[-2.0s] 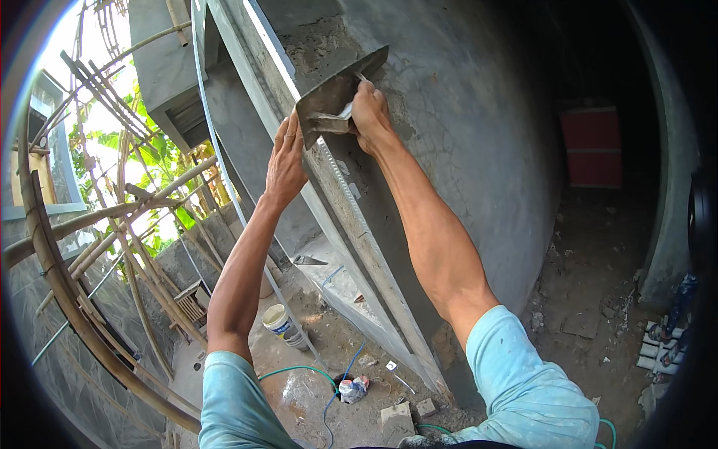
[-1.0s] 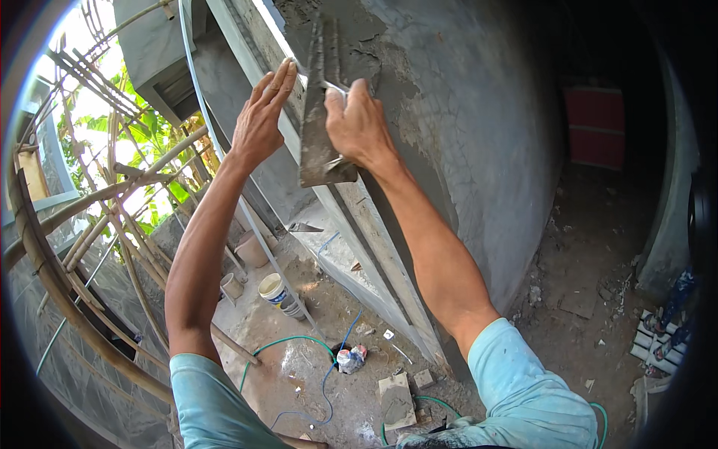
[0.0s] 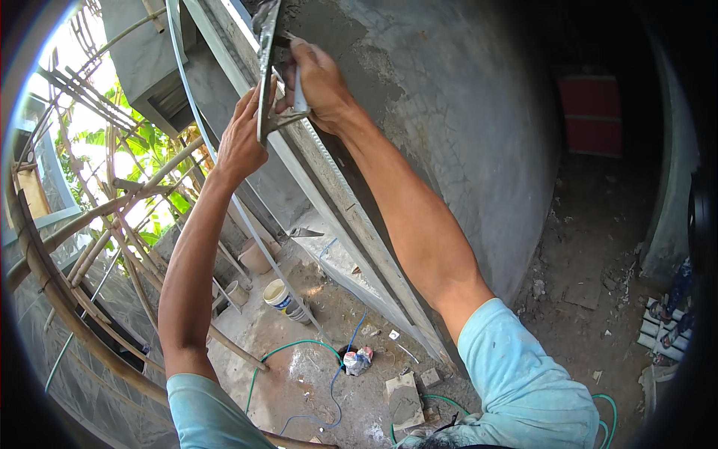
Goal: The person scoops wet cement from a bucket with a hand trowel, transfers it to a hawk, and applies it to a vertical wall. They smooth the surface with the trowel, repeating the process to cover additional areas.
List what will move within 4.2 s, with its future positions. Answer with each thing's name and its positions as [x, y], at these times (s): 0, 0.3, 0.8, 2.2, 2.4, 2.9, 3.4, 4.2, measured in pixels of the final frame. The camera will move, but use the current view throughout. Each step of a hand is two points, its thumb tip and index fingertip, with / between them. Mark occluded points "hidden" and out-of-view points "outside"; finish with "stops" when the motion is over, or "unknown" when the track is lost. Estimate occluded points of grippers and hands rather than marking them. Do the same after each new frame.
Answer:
rectangular steel plastering trowel: [270, 70] [403, 108] [295, 89] [387, 141] [325, 143] [384, 140] [390, 159] [337, 193]
left hand: [252, 138]/[278, 83] [244, 141]/[271, 79] [244, 136]/[272, 76] [252, 142]/[273, 75] [253, 142]/[269, 76] [255, 142]/[274, 77] [266, 132]/[271, 75] [256, 129]/[266, 77]
right hand: [294, 43]/[284, 59] [424, 100]/[411, 115] [312, 64]/[319, 80] [401, 137]/[405, 150] [342, 132]/[351, 141] [404, 129]/[395, 145] [409, 164]/[405, 176] [362, 201]/[369, 205]

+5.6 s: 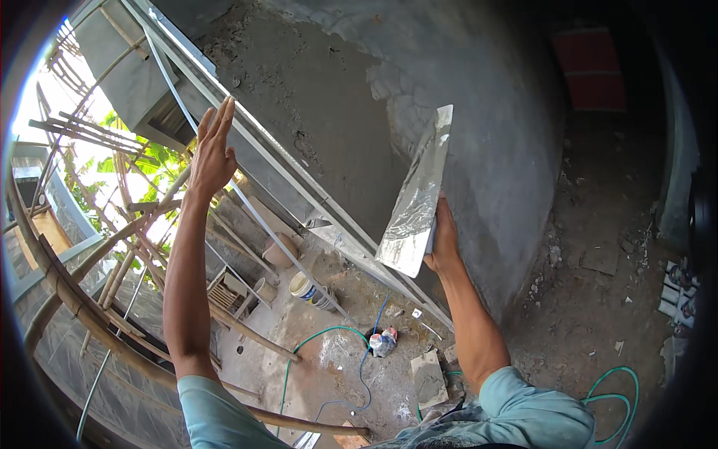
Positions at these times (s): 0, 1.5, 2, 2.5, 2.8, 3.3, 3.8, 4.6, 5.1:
rectangular steel plastering trowel: [420, 193] [313, 135] [309, 82] [344, 131] [414, 175] [467, 200] [464, 212] [334, 147] [287, 168]
left hand: [216, 151]/[229, 102] [230, 139]/[220, 92] [228, 140]/[221, 90] [217, 146]/[218, 92] [223, 96]/[250, 54] [301, 53]/[324, 48] [303, 56]/[319, 55] [325, 342]/[316, 336] [399, 433]/[398, 437]
right hand: [436, 194]/[414, 189] [322, 124]/[334, 133] [312, 66]/[316, 82] [366, 116]/[359, 136] [437, 165]/[423, 179] [488, 195]/[470, 203] [484, 205]/[473, 219] [345, 154]/[359, 153] [289, 174]/[308, 170]

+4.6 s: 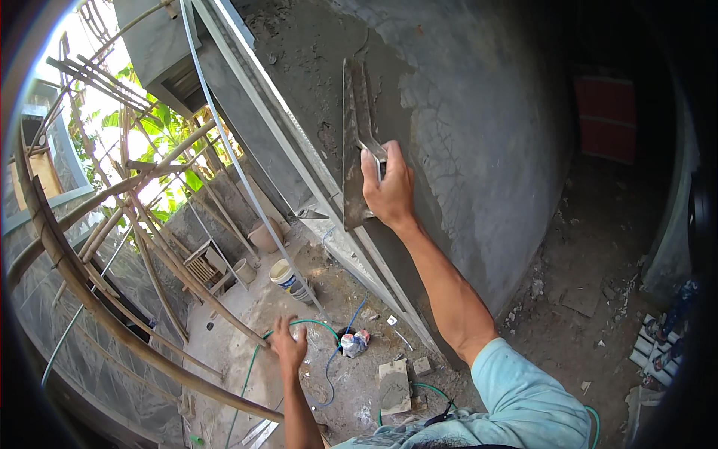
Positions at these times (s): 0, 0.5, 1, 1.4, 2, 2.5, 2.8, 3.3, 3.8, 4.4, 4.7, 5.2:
rectangular steel plastering trowel: [356, 146] [304, 157] [322, 211] [297, 148] [278, 58] [246, 71] [267, 98] [234, 60] [229, 50] [204, 64] [259, 36] [211, 50]
left hand: [303, 336]/[294, 328] [360, 437]/[358, 440] [346, 444]/[344, 446] [241, 307]/[234, 292] [219, 124]/[212, 87] [220, 81]/[234, 37] [217, 83]/[238, 35] [226, 85]/[235, 54] [238, 80]/[241, 63] [236, 74]/[231, 55] [235, 85]/[241, 42] [234, 78]/[238, 62]
right hand: [365, 155]/[378, 157] [306, 163]/[324, 162] [338, 209]/[337, 216] [321, 136]/[315, 149] [289, 34]/[294, 51] [247, 49]/[270, 51] [284, 75]/[287, 91] [251, 30]/[262, 44] [241, 19]/[248, 31] [207, 36]/[229, 40] [267, 6]/[281, 17] [218, 22]/[230, 31]

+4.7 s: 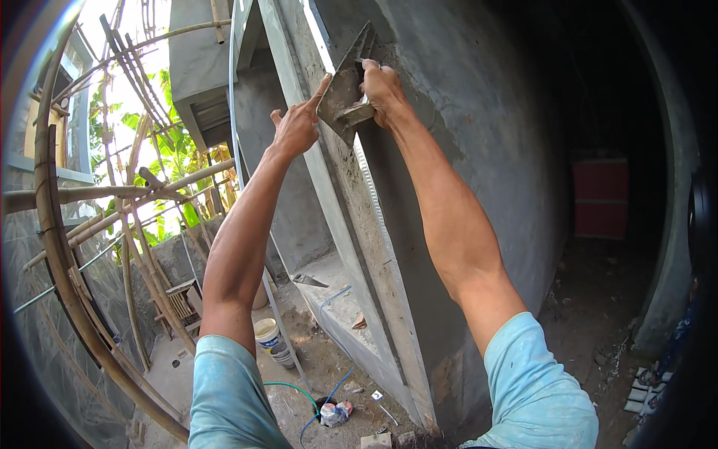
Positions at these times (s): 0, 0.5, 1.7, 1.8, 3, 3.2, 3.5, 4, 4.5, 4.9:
rectangular steel plastering trowel: [348, 88] [309, 83] [486, 266] [498, 320] outside outside outside outside outside outside
left hand: [307, 128]/[325, 87] [311, 120]/[318, 106] [299, 123]/[322, 77] [301, 124]/[313, 78] outside outside outside outside outside outside
right hand: [367, 62]/[369, 76] [330, 57]/[328, 72] [510, 272]/[487, 265] [515, 330]/[498, 321] outside outside outside outside outside outside

